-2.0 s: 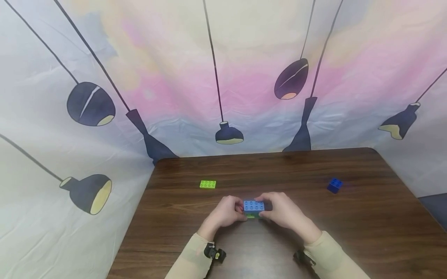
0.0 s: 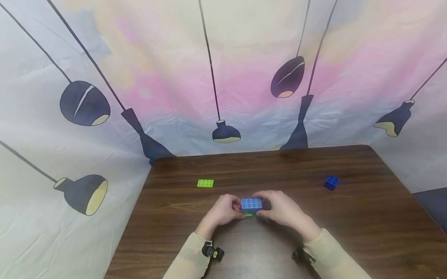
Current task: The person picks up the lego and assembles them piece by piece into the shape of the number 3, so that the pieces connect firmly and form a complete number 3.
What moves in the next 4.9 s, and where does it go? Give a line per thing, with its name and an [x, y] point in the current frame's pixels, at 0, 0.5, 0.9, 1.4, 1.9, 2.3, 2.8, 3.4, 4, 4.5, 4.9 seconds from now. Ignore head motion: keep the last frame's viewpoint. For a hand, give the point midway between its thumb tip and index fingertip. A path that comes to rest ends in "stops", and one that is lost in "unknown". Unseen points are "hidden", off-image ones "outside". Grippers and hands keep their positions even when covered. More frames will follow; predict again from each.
right hand: [249, 206] [253, 202] [260, 200] [265, 197] [281, 198] [300, 187] [314, 181] [326, 181] [331, 181] stops

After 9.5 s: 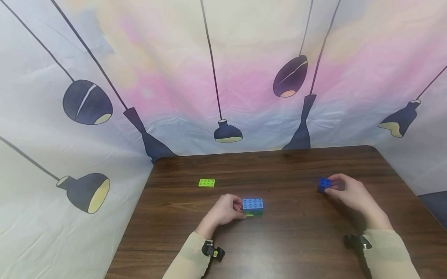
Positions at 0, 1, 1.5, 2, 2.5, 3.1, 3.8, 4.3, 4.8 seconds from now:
dark blue square lego brick: [325, 184] [315, 186] [304, 188] [300, 188] [293, 190] [285, 193] [277, 192] [262, 194] [259, 197]
right hand: [323, 186] [313, 186] [301, 187] [297, 188] [290, 190] [283, 193] [273, 194] [258, 194] [254, 198]

